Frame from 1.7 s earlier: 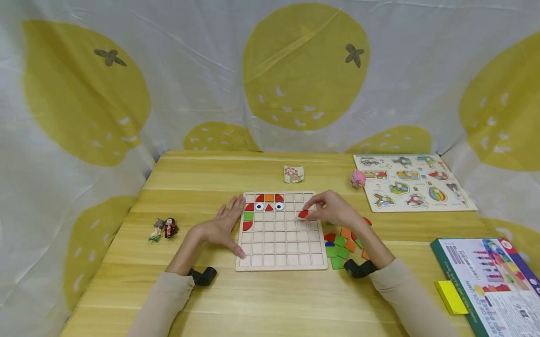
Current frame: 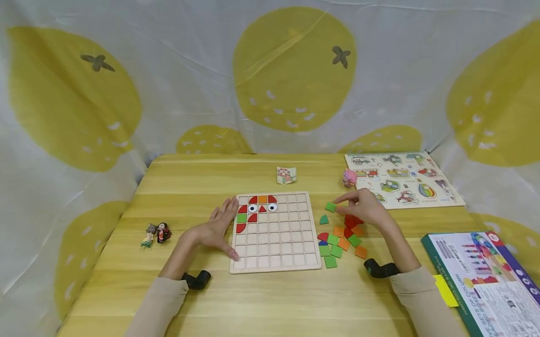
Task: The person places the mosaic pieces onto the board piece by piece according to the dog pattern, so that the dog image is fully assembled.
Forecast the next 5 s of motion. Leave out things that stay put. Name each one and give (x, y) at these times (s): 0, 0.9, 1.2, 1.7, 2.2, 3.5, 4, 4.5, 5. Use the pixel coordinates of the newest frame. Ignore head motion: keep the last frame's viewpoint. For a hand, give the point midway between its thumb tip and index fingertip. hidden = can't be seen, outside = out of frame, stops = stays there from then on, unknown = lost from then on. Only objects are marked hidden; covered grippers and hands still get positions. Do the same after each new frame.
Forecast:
red quarter-circle tile: (349, 219) (337, 215) (335, 216) (331, 216) (329, 215) (253, 227) stops
orange square tile: (341, 211) (341, 211) (341, 211) (341, 211) (341, 211) (341, 211) (327, 207) (330, 207) (265, 225)
right hand: (328, 208) (333, 217) (332, 218) (326, 219) (325, 218) (266, 223) (322, 208) (326, 207) (265, 227)

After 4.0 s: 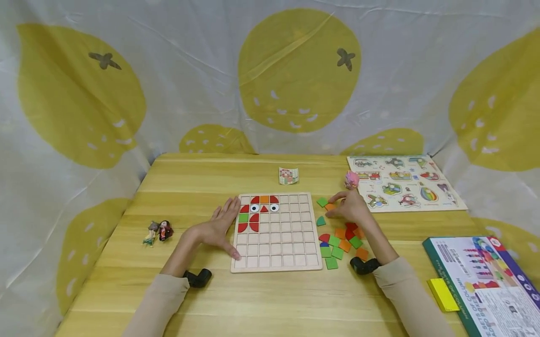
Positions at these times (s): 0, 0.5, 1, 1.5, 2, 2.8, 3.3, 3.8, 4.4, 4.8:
orange square tile: (330, 207) (332, 207) (268, 224) (263, 226) stops
red quarter-circle tile: (359, 221) (359, 221) (359, 221) (359, 221) (359, 221) (359, 220) (354, 218) (318, 211) (275, 216) (274, 216)
right hand: (324, 209) (328, 208) (266, 226) (258, 228) (257, 227) (353, 221) (348, 221) (312, 215) (269, 219) (267, 218)

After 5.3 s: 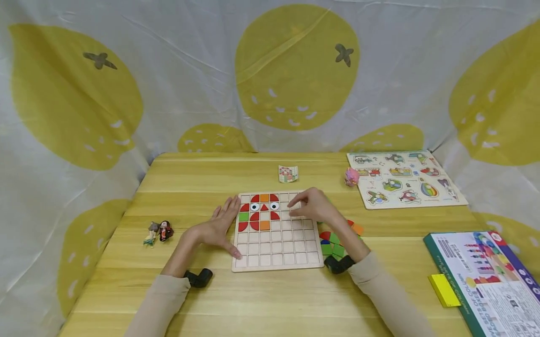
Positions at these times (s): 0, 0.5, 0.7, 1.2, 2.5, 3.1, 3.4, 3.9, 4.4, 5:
red quarter-circle tile: (349, 223) (347, 225) (340, 221) (330, 215) (296, 218) (275, 224) stops
red quarter-circle tile: (325, 235) (325, 235) (325, 235) (325, 235) (325, 235) (325, 235) (325, 235) (325, 235) (325, 233) (333, 216)
right hand: (286, 213) (346, 224) (342, 223) (327, 217) (289, 221) (268, 226) (269, 223) (324, 222) (320, 233) (328, 219)

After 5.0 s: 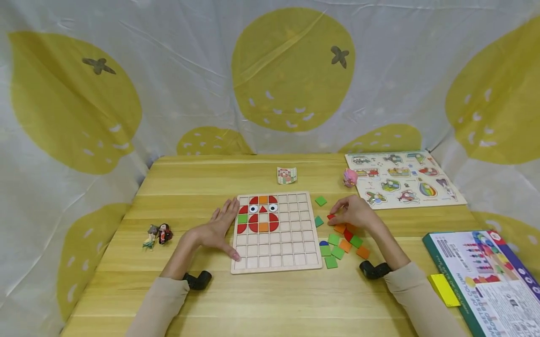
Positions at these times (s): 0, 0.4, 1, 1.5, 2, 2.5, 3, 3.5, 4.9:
red quarter-circle tile: (331, 217) (331, 211) (285, 205) stops
green square tile: (321, 201) (321, 201) (321, 201) (321, 201) (321, 201) (325, 204) (288, 216) stops
right hand: (326, 220) (323, 215) (278, 207) (277, 209) (313, 203) (317, 206) (283, 217) (279, 218) (338, 227)

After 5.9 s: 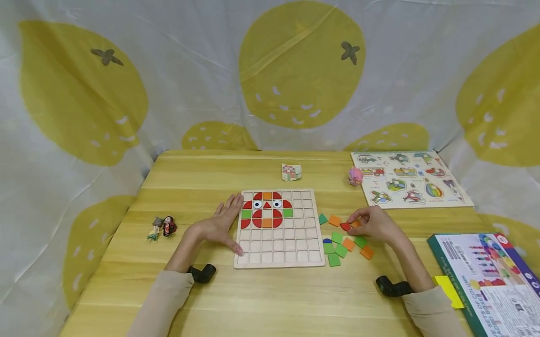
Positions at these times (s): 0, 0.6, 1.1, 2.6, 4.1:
red quarter-circle tile: (345, 227) (288, 224) stops
green square tile: (337, 237) hidden hidden (337, 235) (271, 234)
right hand: (343, 228) (286, 227) (286, 223) (333, 235) (265, 236)

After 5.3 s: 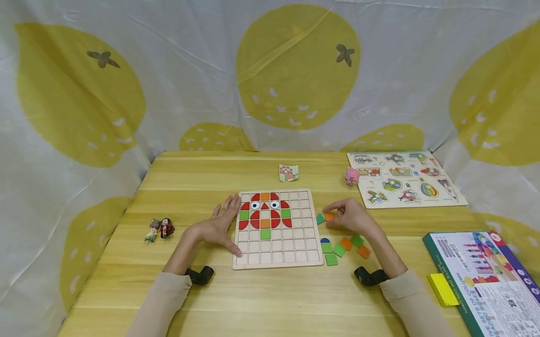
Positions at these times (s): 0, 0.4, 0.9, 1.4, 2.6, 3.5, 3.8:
green square tile: (327, 247) (327, 248) (330, 231) (328, 230) (265, 246) stops
small blue tile: (325, 241) (325, 241) (327, 224) stops
right hand: (320, 220) (325, 244) (329, 233) (324, 234) (260, 249) (332, 250) (328, 246)

